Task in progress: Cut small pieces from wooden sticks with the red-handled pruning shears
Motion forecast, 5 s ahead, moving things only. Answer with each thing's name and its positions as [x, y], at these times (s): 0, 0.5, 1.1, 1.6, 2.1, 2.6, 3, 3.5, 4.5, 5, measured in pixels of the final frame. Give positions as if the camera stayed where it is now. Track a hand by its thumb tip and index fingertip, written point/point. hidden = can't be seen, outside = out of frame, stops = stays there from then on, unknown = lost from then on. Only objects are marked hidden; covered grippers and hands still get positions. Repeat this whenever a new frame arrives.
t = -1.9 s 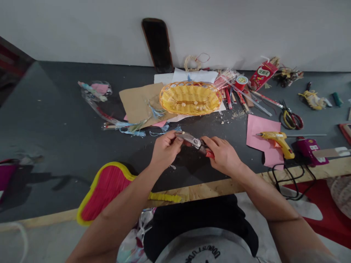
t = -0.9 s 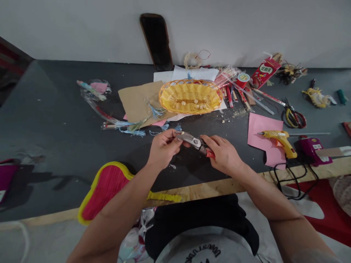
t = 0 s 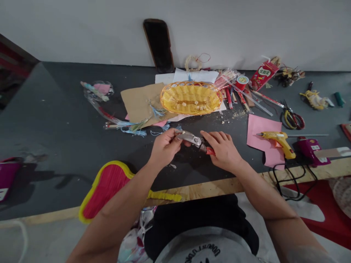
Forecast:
red-handled pruning shears: [201, 144] [201, 146] [200, 144] [201, 146] [201, 147] [200, 144] [200, 146] [200, 147] [208, 130] [209, 132]
left hand: [188, 135]/[185, 138] [188, 134]/[186, 139] [188, 134]/[185, 138] [189, 139]/[183, 142] [188, 137]/[187, 141] [188, 136]/[183, 138] [189, 139]/[181, 142] [188, 136]/[183, 141] [184, 139]/[186, 141] [190, 143]/[189, 143]
right hand: [211, 149]/[200, 133] [210, 152]/[200, 138] [211, 151]/[200, 136] [211, 150]/[199, 134] [212, 154]/[200, 140] [211, 149]/[201, 133] [211, 150]/[199, 134] [210, 152]/[199, 142] [204, 142]/[199, 138] [199, 142]/[198, 143]

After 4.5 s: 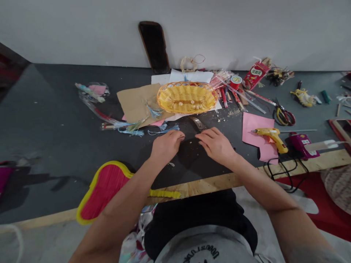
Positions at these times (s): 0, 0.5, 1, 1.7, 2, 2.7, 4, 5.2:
short thin wooden stick: [182, 137] [181, 139] [182, 139] [203, 152] hidden hidden [181, 129] [179, 128]
yellow hot glue gun: [272, 135] [272, 135] [272, 135] [270, 134] [284, 124] [288, 107] [260, 118] [260, 118]
pink paper sheet: [258, 136] [258, 136] [258, 136] [258, 136] [260, 134] [251, 156] [246, 163] [246, 163]
left hand: [182, 138]/[183, 139] [187, 141]/[186, 142] [189, 144]/[187, 144] [206, 149]/[210, 146] [249, 154]/[253, 152] [252, 176]/[253, 171] [190, 129]/[191, 125] [184, 128]/[181, 130]
right hand: [201, 139]/[195, 136] [196, 140]/[195, 141] [204, 146]/[198, 144] [276, 144]/[277, 135] [291, 136]/[290, 129] [299, 117]/[298, 108] [206, 137]/[212, 134] [211, 139]/[210, 137]

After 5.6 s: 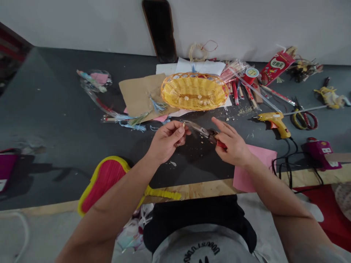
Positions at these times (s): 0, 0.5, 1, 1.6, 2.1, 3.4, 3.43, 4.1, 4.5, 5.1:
red-handled pruning shears: [210, 136] [208, 136] [207, 138] [206, 139] [208, 141] [209, 140] [209, 140] [208, 142] stops
left hand: [188, 128]/[183, 131] [188, 128]/[181, 132] [185, 127]/[183, 132] [183, 128]/[182, 133] [186, 130]/[185, 136] [188, 132]/[184, 133] [188, 132]/[184, 133] [191, 133]/[187, 137] [190, 133]/[187, 135] [192, 136]/[187, 140]
right hand: [219, 143]/[213, 144] [215, 144]/[210, 144] [214, 145]/[208, 144] [209, 147]/[207, 145] [214, 145]/[203, 131] [216, 144]/[205, 128] [216, 144]/[205, 128] [215, 147]/[202, 131] stops

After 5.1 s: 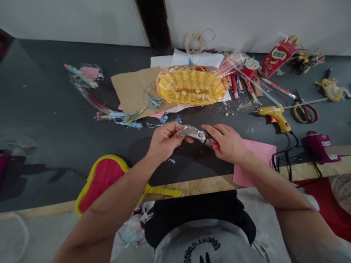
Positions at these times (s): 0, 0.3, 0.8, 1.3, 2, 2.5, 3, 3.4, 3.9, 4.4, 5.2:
red-handled pruning shears: [207, 140] [207, 139] [206, 139] [206, 140] [205, 141] [205, 137] [214, 122] stops
short thin wooden stick: [182, 129] [183, 128] [182, 130] [182, 128] [182, 131] [181, 131] [186, 139] [189, 155] [198, 133] [191, 130] [182, 128]
left hand: [190, 132]/[185, 136] [189, 130]/[186, 133] [188, 131]/[182, 135] [188, 130]/[183, 134] [191, 133]/[184, 137] [191, 131]/[188, 135] [194, 143]/[189, 141] [188, 158]/[186, 160] [201, 138]/[201, 134] [197, 138]/[196, 132] [191, 131]/[193, 128]
right hand: [214, 144]/[201, 127] [215, 143]/[203, 130] [214, 142]/[202, 124] [213, 144]/[202, 130] [214, 143]/[201, 126] [214, 139]/[204, 128] [220, 131]/[213, 116] [220, 130]/[213, 115] [220, 129]/[213, 115] [217, 129]/[212, 114] [214, 130]/[217, 131]

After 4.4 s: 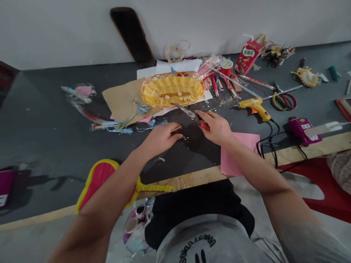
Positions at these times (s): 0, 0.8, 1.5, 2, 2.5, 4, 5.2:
red-handled pruning shears: [196, 118] [196, 117] [193, 113] [194, 112] [201, 104] [191, 132] [190, 134]
short thin wooden stick: [177, 129] [166, 127] [172, 135] [174, 141] [173, 143] [162, 123] [165, 126]
left hand: [183, 135]/[182, 131] [172, 129]/[177, 126] [182, 141]/[188, 135] [184, 148]/[188, 147] [183, 153]/[187, 145] [166, 124]/[166, 127] [169, 127]/[170, 126]
right hand: [201, 125]/[194, 112] [195, 126]/[199, 127] [193, 130]/[190, 128] [195, 126]/[191, 127] [202, 116]/[199, 120] [195, 138]/[197, 139] [194, 141]/[194, 140]

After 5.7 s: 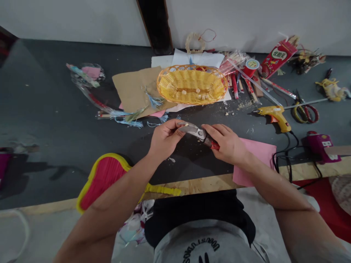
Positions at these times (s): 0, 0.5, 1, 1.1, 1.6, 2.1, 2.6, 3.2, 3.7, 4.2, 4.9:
left hand: [191, 130]/[187, 129] [187, 128]/[187, 130] [192, 133]/[186, 136] [193, 134]/[187, 137] [190, 129]/[187, 127] [190, 131]/[188, 128] [189, 131]/[187, 130] [192, 134]/[183, 137] [193, 132]/[187, 135] [190, 131]/[184, 131] [192, 130]/[187, 130]

